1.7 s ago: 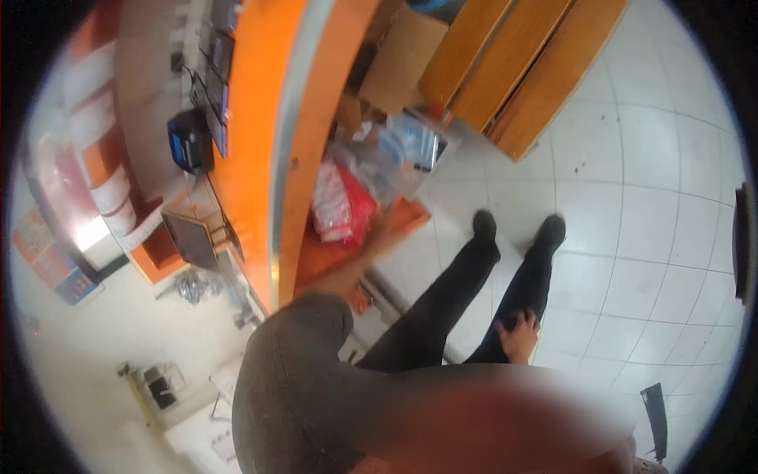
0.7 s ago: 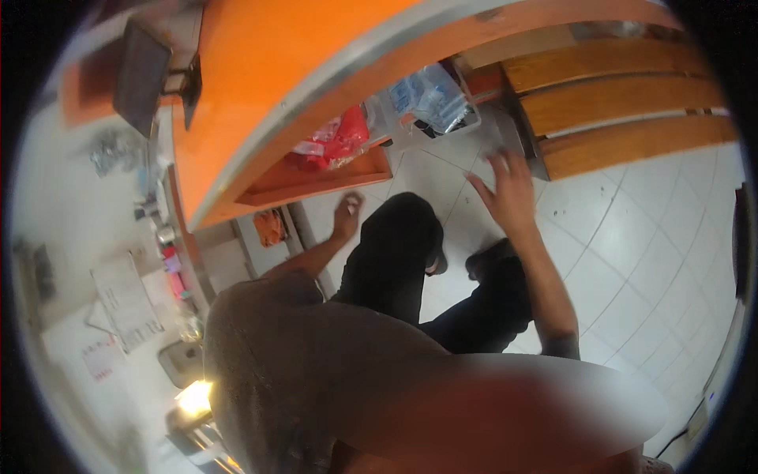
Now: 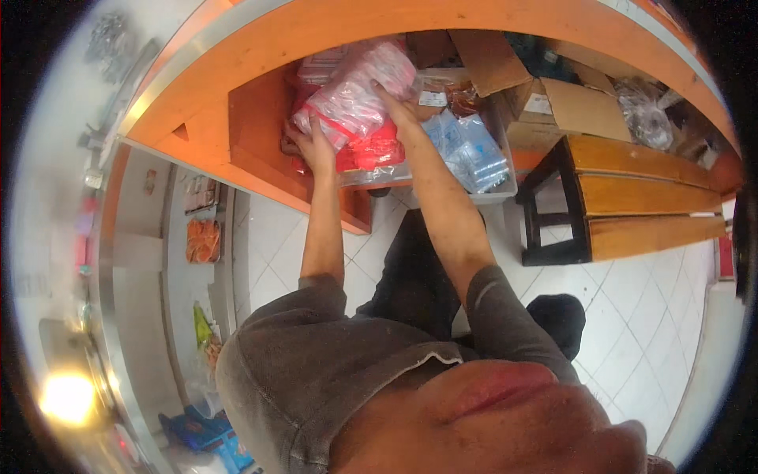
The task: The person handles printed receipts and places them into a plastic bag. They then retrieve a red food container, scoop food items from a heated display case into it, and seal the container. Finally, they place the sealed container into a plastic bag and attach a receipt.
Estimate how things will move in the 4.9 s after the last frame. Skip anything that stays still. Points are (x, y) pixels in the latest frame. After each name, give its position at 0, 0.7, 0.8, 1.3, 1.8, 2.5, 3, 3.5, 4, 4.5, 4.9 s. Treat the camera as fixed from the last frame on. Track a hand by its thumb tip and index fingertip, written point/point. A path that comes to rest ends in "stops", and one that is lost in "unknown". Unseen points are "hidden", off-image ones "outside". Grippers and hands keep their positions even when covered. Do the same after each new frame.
clear plastic bag pack with red stripe: (355, 92) (355, 101) (377, 96) (457, 143) (427, 161) (427, 161) (427, 161) (427, 161) hidden hidden hidden
small flat translucent packet: hidden hidden hidden (379, 116) (379, 114) (469, 134) hidden hidden hidden hidden hidden
clear plastic pack with printed label: (320, 64) (320, 64) (320, 64) (320, 64) (320, 64) (336, 63) (465, 118) (467, 122) hidden hidden hidden
red Gomico plastic bag pack: (365, 140) (365, 140) (365, 140) (365, 140) (365, 140) (365, 140) (365, 140) (339, 102) (419, 112) (442, 131) (444, 149)
crumpled clear bag of supplies: hidden hidden hidden hidden hidden hidden hidden hidden (341, 108) (364, 106) (370, 110)
left hand: (318, 116)/(292, 118) (328, 169)/(332, 165) (320, 167)/(334, 160) (333, 160)/(344, 157) (326, 172)/(335, 168) (330, 166)/(342, 161) (332, 169)/(336, 166) (344, 133)/(334, 131) (441, 179)/(433, 168) (393, 141)/(384, 129) (371, 77)/(361, 70)
right hand: (371, 84)/(410, 84) (405, 84)/(416, 82) (424, 82)/(424, 84) (467, 124)/(482, 113) (375, 127)/(369, 108) (351, 69)/(362, 71) (499, 118)/(498, 120) (380, 116)/(389, 105) (500, 142)/(495, 138) (510, 156)/(522, 145) (509, 172)/(517, 158)

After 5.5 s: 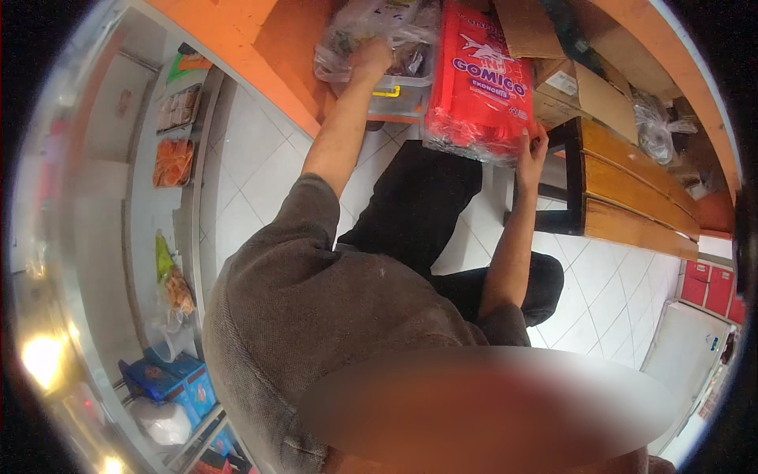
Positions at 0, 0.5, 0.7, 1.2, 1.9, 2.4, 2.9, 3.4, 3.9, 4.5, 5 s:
crumpled clear bag of supplies: (377, 33) (383, 18) (381, 35) (381, 35) hidden hidden hidden hidden hidden hidden hidden
clear bag of brown sachets: hidden (407, 44) (460, 46) (510, 238) (417, 362) hidden (48, 189) (66, 183) (69, 188) (61, 189) (55, 195)
pink-handled scissors: hidden hidden hidden hidden hidden hidden hidden hidden hidden (68, 169) (76, 193)
left hand: (394, 55)/(379, 45) (412, 39)/(408, 35) (464, 65)/(478, 55) (528, 209)/(539, 205) (221, 409)/(348, 27) unknown
right hand: (526, 132)/(537, 124) (546, 135)/(558, 126) (546, 141)/(566, 122) (528, 232)/(520, 207) (434, 411)/(481, 355) unknown

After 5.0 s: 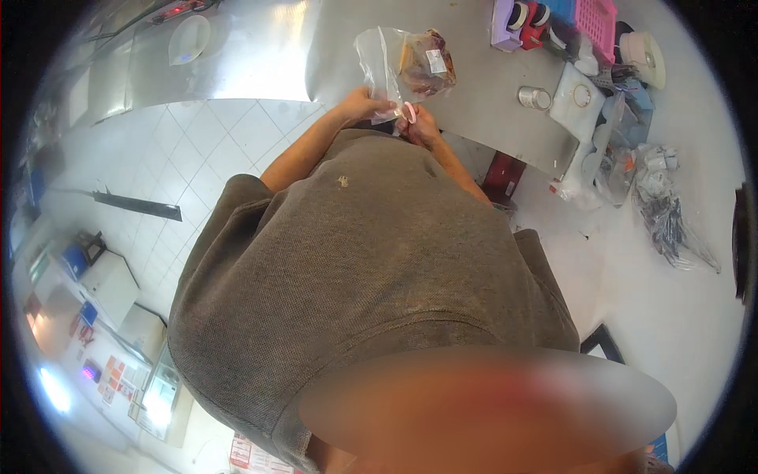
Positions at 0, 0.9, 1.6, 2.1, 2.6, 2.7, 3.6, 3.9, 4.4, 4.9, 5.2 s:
clear bag of brown sachets: (424, 64) (392, 47) (384, 40) (384, 40) (384, 40) (384, 40) (405, 38) outside outside (593, 7) (593, 7)
pink-handled scissors: (407, 108) (362, 58) (432, 22) (459, 60) stops
clear plastic bag top strip: hidden (340, 43) (299, 77) (438, 77) (504, 235) (507, 234) hidden hidden hidden hidden hidden
left hand: (392, 105)/(389, 103) (348, 77)/(350, 77) (307, 74)/(300, 42) (440, 99)/(450, 72) (450, 89)/(457, 79) (453, 84)/(458, 74) (396, 28)/(392, 26) outside (588, 0)/outside (589, 8)/outside (562, 47)/(561, 36)
right hand: (405, 108)/(406, 113) (363, 53)/(357, 57) (424, 25)/(431, 20) (452, 72)/(460, 58) (504, 235)/(503, 242) (504, 246)/(500, 253) (511, 198)/(509, 200) (483, 187)/(484, 188) (475, 202)/(474, 201) (500, 187)/(498, 183) (454, 213)/(450, 208)

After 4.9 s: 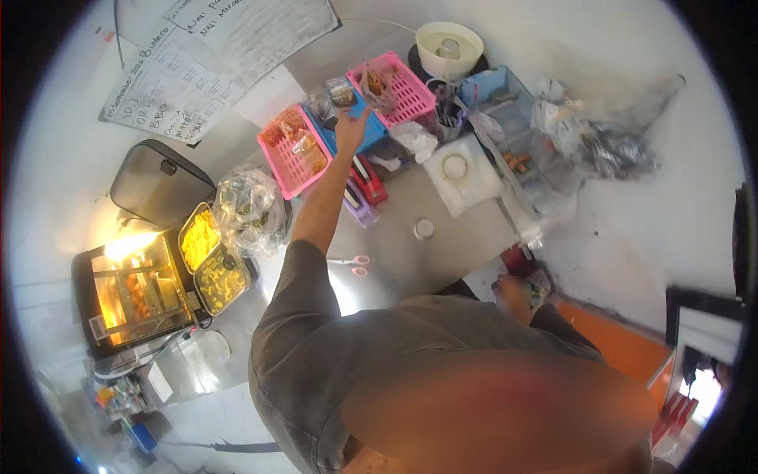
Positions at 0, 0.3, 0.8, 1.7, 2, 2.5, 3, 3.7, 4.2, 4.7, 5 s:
printed paper receipt: hidden hidden (604, 462) (604, 462) (604, 462) (604, 462) (604, 462) (602, 460) (587, 471) (658, 351) (660, 374)
left hand: (366, 108)/(345, 107) (377, 191)/(369, 181) (477, 378)/(480, 373) (598, 464)/(614, 457) (594, 464)/(609, 457) (598, 462)/(612, 455) outside/(603, 471) outside outside (655, 369)/(672, 359) (657, 394)/(661, 386)
right hand: (500, 279)/(498, 276) (485, 332)/(481, 330) (440, 403)/(441, 399) (597, 468)/(606, 469) (597, 467)/(607, 467) outside outside outside outside outside outside

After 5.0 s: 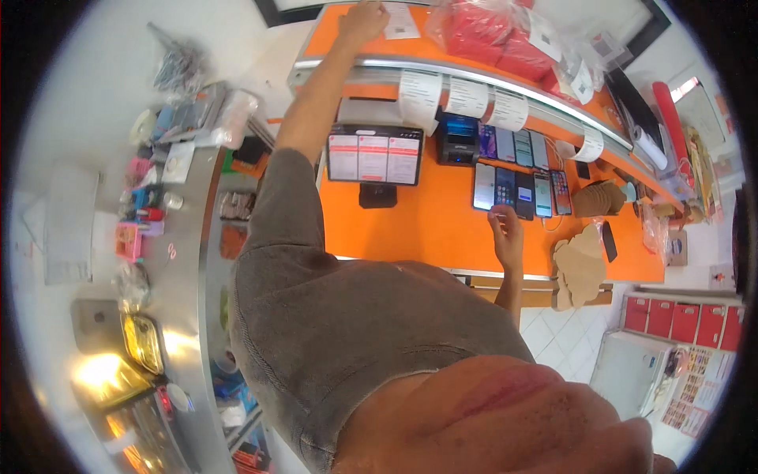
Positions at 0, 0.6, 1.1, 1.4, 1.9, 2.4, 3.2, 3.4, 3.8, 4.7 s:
left hand: (385, 17)/(380, 13) (286, 363)/(283, 358) outside outside outside outside outside outside outside outside
right hand: (491, 215)/(493, 213) (376, 296)/(371, 286) (293, 421)/(286, 417) (251, 433)/(250, 430) outside/(225, 471) (206, 471)/(199, 467) outside outside outside outside

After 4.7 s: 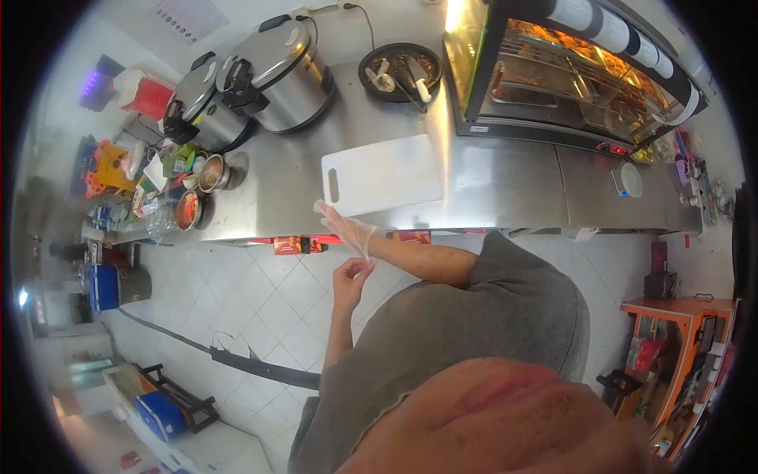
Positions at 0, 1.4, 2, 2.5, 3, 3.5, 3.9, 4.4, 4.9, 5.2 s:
red and white paper food box: hidden (178, 133) (159, 130) (165, 160) (275, 180) (266, 171) (266, 171) (266, 171) (266, 171) (300, 178)
silver rice cooker lid: (270, 53) (270, 53) (270, 53) (270, 53) (273, 57) (277, 32) (280, 14) (295, 19) (289, 58) (289, 58)
white wrapped rice portion: hidden hidden hidden hidden hidden (252, 65) (291, 62) (243, 68) (279, 175) (277, 176)
left hand: (370, 264)/(369, 262) (191, 137)/(192, 136) (171, 127)/(172, 128) (177, 192)/(180, 186) (242, 89)/(238, 71) (213, 14)/outside outside (213, 14)/outside (241, 147)/(241, 143) (287, 179)/(291, 180)
right hand: (325, 218)/(317, 211) (252, 192)/(259, 192) (239, 204)/(245, 204) (210, 194)/(217, 175) (321, 189)/(339, 184) (289, 77)/(297, 71) (289, 71)/(292, 66) (252, 82)/(254, 71) (272, 186)/(288, 171) (277, 185)/(287, 175)

